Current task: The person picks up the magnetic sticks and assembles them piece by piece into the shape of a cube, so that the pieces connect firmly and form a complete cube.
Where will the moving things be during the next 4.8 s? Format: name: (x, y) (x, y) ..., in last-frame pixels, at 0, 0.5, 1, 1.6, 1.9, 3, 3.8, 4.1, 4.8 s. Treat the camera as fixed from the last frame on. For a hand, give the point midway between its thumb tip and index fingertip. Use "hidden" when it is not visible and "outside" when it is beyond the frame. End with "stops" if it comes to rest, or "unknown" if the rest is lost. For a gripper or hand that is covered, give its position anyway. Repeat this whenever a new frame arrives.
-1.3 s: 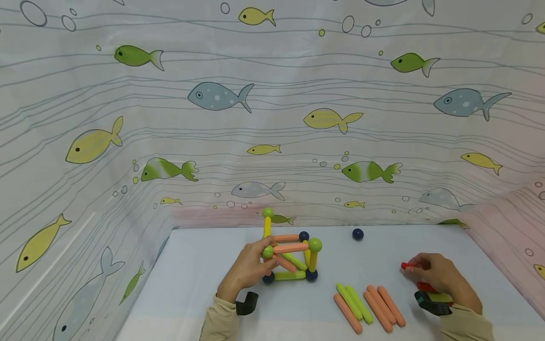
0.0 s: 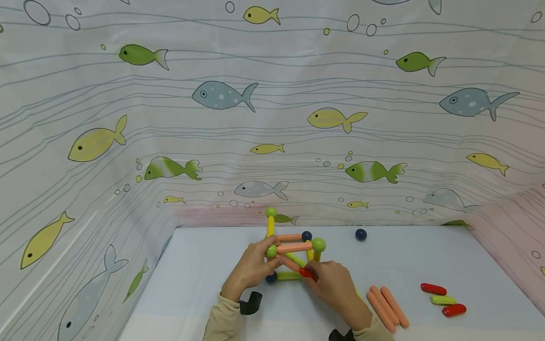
left hand: (284, 255) (284, 255) (284, 256) (283, 256) (283, 257) (278, 256) (266, 267) (266, 273) (261, 242)
right hand: (302, 277) (296, 275) (298, 286) (302, 281) (301, 276) (295, 268) (316, 268) (308, 278) (301, 285)

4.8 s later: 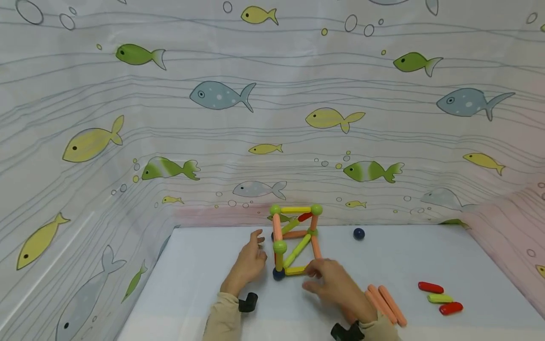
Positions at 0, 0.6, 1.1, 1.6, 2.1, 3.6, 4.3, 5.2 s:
long pink magnetic stick: (345, 308) (343, 309) (339, 322) (337, 314) (321, 255) (300, 245) stops
dark blue magnetic ball: (359, 234) (359, 234) (359, 234) (359, 234) (359, 234) (359, 234) (358, 237) (322, 245)
left hand: (259, 242) (281, 243) (282, 248) (281, 248) (281, 248) (286, 247) stops
right hand: (299, 284) (329, 296) (326, 306) (324, 306) (322, 253) (303, 243) (348, 240) (314, 249)

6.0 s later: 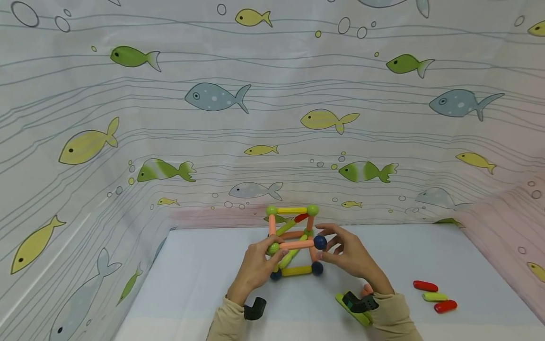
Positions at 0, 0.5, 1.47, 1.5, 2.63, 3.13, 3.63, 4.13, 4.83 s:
long green magnetic stick: (353, 311) (347, 305) (327, 253) (326, 253) (320, 258) stops
short red magnetic stick: (425, 286) (425, 286) (425, 286) (425, 286) (425, 286) (401, 279) (376, 272) (350, 265) (290, 263)
right hand: (313, 242) (338, 301) (320, 256) (320, 255) (322, 260) (402, 268) unknown

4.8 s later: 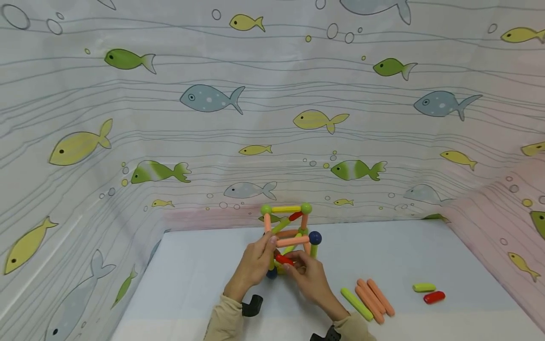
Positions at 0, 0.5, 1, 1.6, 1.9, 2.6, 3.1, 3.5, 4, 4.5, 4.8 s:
long green magnetic stick: (357, 304) (357, 304) (357, 304) (357, 304) (357, 304) (307, 268) (299, 261) (297, 260) (296, 257) stops
right hand: (278, 263) (277, 258) (277, 253) (320, 278) (344, 298) (298, 273) (290, 264) (288, 263) (288, 259) (291, 259) (319, 265)

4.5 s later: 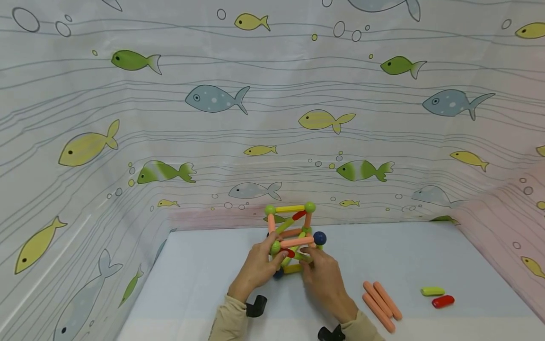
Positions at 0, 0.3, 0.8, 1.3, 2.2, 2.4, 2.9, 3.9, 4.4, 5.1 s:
magnetic stick cube frame: (295, 241) (294, 239) (294, 240) (303, 244) stops
long pink magnetic stick: (297, 242) (297, 241) (297, 241) (290, 243) (284, 229) stops
dark blue magnetic ball: (319, 238) (320, 237) (319, 237) (309, 256) (289, 247) stops
long green magnetic stick: (319, 248) (319, 253) (318, 253) (308, 272) (290, 263) (291, 264) (291, 266) (290, 267) hidden hidden
short red magnetic stick: (290, 253) (288, 252) (287, 252) (281, 245) hidden hidden hidden hidden hidden hidden
long pink magnetic stick: (379, 313) (379, 313) hidden hidden (374, 307) (370, 302) (367, 299) (351, 233) (311, 243) (312, 246)
left hand: (282, 247) (281, 244) (270, 274) (266, 258) (281, 242) (290, 245) (292, 248) stops
right hand: (296, 260) (324, 267) (316, 263) (306, 284) (361, 291) (356, 293) (357, 299) (352, 233) (314, 241) (312, 247)

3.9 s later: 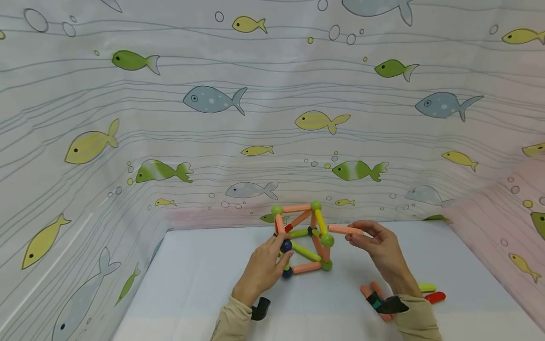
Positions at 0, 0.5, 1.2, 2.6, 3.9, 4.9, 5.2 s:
long pink magnetic stick: (345, 230) (306, 240) stops
short green magnetic stick: (427, 287) (427, 287) (427, 287) (411, 270) (296, 253) stops
right hand: (346, 231) (309, 239) (308, 245) (408, 270) (293, 254) unknown

